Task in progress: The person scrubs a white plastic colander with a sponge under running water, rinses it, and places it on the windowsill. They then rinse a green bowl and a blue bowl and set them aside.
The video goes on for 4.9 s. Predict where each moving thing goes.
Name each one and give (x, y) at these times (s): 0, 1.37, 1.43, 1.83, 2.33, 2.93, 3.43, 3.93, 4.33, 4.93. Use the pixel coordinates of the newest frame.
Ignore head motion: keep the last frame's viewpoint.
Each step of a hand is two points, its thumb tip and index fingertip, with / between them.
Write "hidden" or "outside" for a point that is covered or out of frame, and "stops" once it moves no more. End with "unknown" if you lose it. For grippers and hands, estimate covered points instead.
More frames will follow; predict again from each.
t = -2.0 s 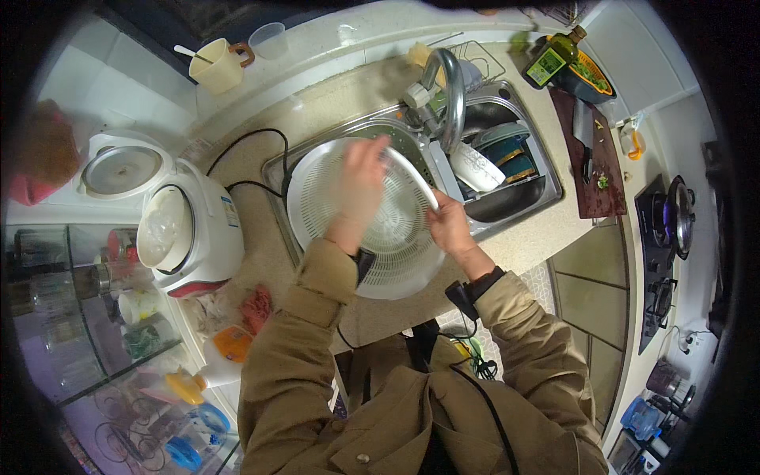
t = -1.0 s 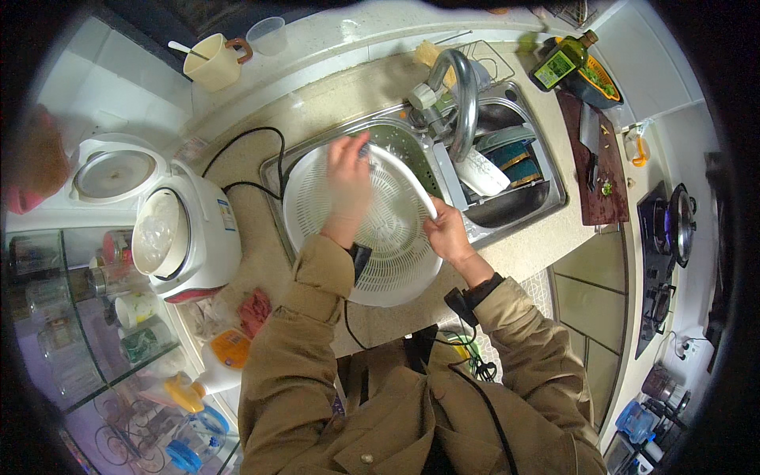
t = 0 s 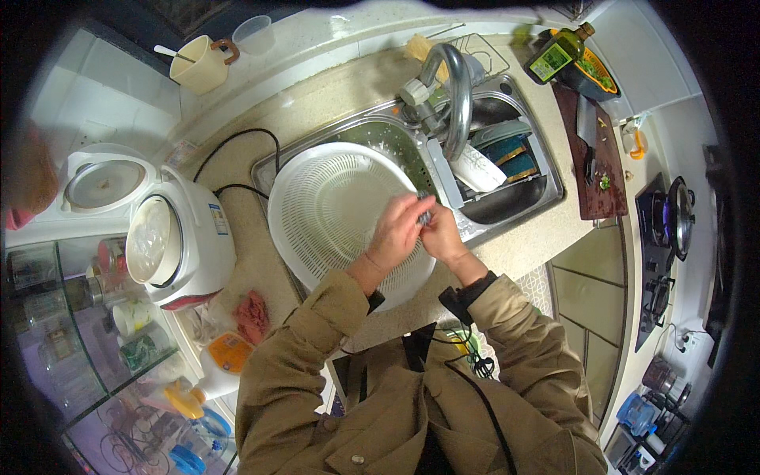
white plastic colander: (349, 222) (358, 219) (359, 218) (367, 213) (359, 219) (353, 220) (355, 223) stops
steel wool scrubber: (424, 214) (375, 160) (372, 162) (379, 156) (381, 156) (431, 207) hidden hidden hidden hidden
left hand: (411, 207)/(428, 188) (379, 173)/(380, 152) (374, 170)/(375, 149) (383, 167)/(380, 148) (395, 169)/(402, 146) (415, 203)/(431, 183) (377, 172)/(377, 149) (365, 170)/(362, 142) (384, 178)/(391, 152) (373, 176)/(375, 145)
right hand: (418, 220)/(407, 199) (435, 221)/(445, 178) (436, 226)/(451, 188) (423, 236)/(421, 226) stops

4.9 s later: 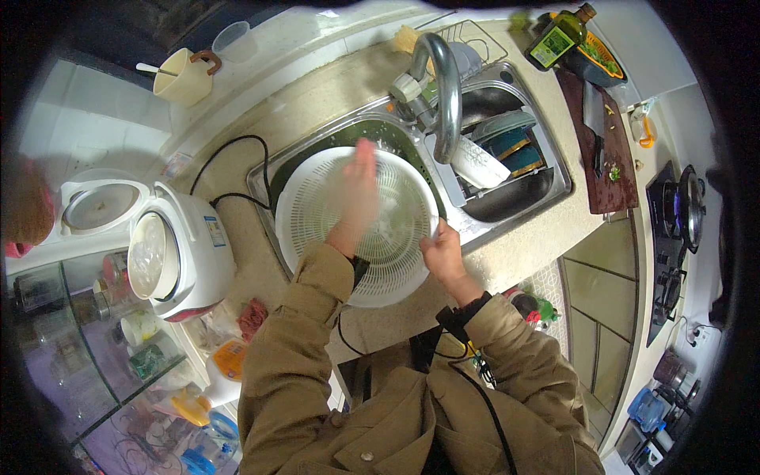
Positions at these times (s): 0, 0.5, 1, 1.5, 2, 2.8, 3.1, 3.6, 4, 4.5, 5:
steel wool scrubber: hidden hidden (434, 210) (395, 204) (362, 200) (439, 227) (425, 263) (427, 258) (429, 254) (431, 249) (388, 289)
left hand: (370, 177)/(369, 146) (406, 197)/(423, 176) (415, 212)/(438, 192) (313, 210)/(305, 187) (366, 211)/(367, 189) (429, 260)/(439, 245) (422, 277)/(434, 263) (423, 274)/(432, 260) (421, 275)/(431, 259) (421, 278)/(430, 259) (389, 299)/(395, 287)
right hand: (422, 238)/(419, 222) (422, 238)/(420, 221) (427, 236)/(424, 218) (428, 230)/(426, 217) (445, 206)/(428, 213) (426, 199)/(428, 214) (425, 204)/(426, 218) stops

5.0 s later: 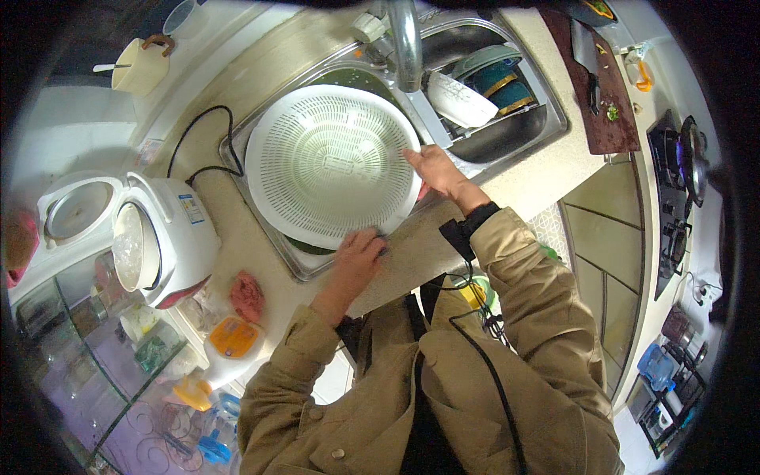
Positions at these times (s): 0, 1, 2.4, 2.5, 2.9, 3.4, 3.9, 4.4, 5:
steel wool scrubber: (378, 243) (349, 239) (390, 226) (401, 214) (316, 246) (329, 250) (350, 248) (410, 218) (341, 249)
left hand: (380, 254)/(385, 239) (371, 247)/(367, 238) (396, 240)/(394, 235) (404, 237)/(402, 232) (328, 256)/(327, 250) (339, 254)/(339, 244) (345, 264)/(350, 257) (407, 251)/(409, 240) (340, 266)/(342, 258)
right hand: (404, 149)/(404, 165) (404, 192)/(398, 195) (406, 192)/(406, 205) (407, 194)/(409, 202) (405, 193)/(401, 201) (405, 192)/(402, 195) stops

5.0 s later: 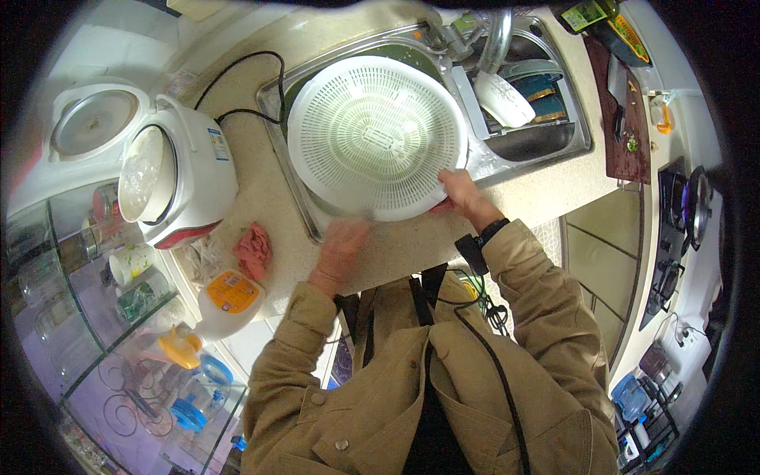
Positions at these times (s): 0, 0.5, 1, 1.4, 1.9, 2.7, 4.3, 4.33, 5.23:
white plastic colander: (378, 138) (378, 138) (379, 137) (379, 138) (379, 136) (367, 125) (350, 141) (349, 148) (350, 153)
steel wool scrubber: (362, 217) (331, 207) (289, 159) (304, 162) (302, 123) (259, 122) (444, 96) (429, 92) (384, 72)
left hand: (358, 235)/(363, 227) (341, 220)/(343, 212) (298, 184)/(299, 173) (312, 183)/(313, 174) (303, 148)/(302, 137) (283, 121)/(268, 110) (436, 103)/(433, 85) (427, 94)/(425, 77) (406, 87)/(405, 73)
right hand: (437, 172)/(430, 175) (438, 172)/(430, 176) (439, 172)/(431, 175) (440, 173)/(434, 175) (438, 173)/(432, 178) (442, 176)/(452, 165) (437, 123)/(416, 94) (437, 126)/(415, 96) (433, 134)/(417, 105)

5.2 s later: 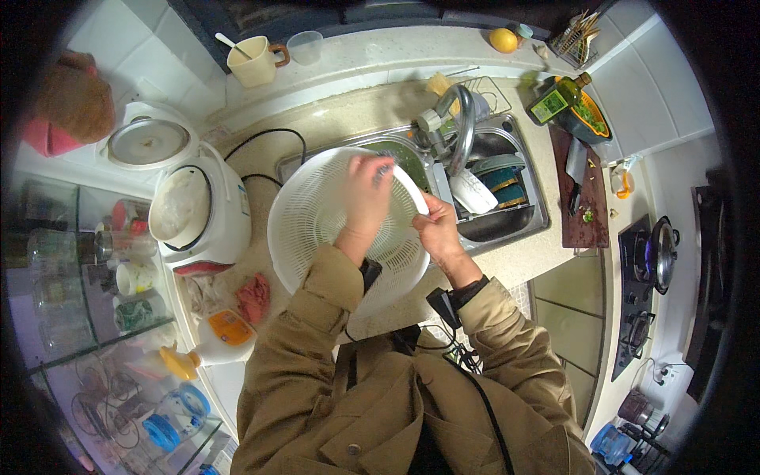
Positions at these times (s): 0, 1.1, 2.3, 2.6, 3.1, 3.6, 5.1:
white plastic colander: (349, 228) (347, 223) (372, 229) (364, 237) (357, 240) (353, 247) (357, 225)
steel wool scrubber: (382, 170) (411, 193) (305, 177) (398, 199) (421, 209) (369, 172) (334, 173)
left hand: (397, 182)/(397, 173) (414, 192)/(413, 182) (312, 178)/(305, 169) (396, 211)/(398, 190) (406, 210)/(415, 196) (377, 189)/(384, 173) (343, 199)/(342, 184)
right hand: (412, 219)/(403, 196) (415, 216)/(404, 185) (427, 218)/(419, 183) (417, 221)/(415, 195) (413, 223)/(411, 203) (409, 224)/(404, 202) (432, 224)/(425, 202)

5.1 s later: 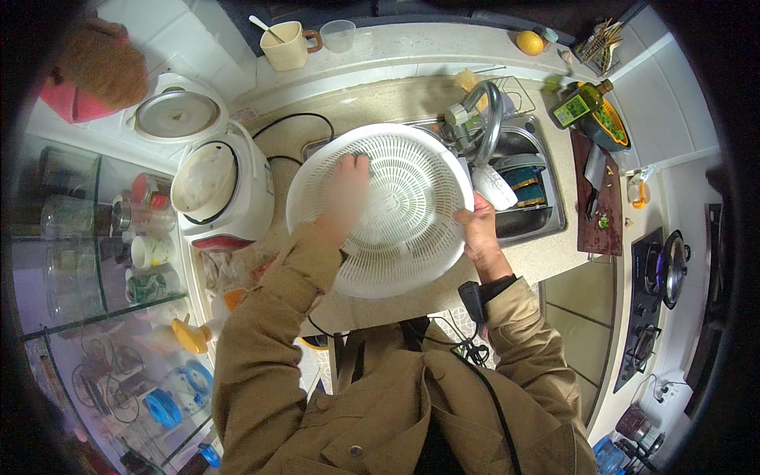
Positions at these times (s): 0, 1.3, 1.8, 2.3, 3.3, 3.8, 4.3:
white plastic colander: (380, 210) (383, 185) (386, 184) (384, 180) (383, 169) (392, 168) (379, 177)
steel wool scrubber: (360, 159) (419, 196) (392, 168) (366, 154) (354, 183) (374, 200) (422, 184)
left hand: (367, 185)/(367, 170) (399, 203)/(396, 197) (389, 183)/(389, 177) (385, 174)/(383, 171) (364, 195)/(359, 193) (381, 211)/(379, 208) (415, 192)/(416, 186)
right hand: (454, 214)/(449, 193) (459, 211)/(460, 180) (458, 212)/(458, 181) (455, 208)/(454, 175) (462, 203)/(464, 170) (478, 200)/(479, 171) (467, 205)/(468, 172)

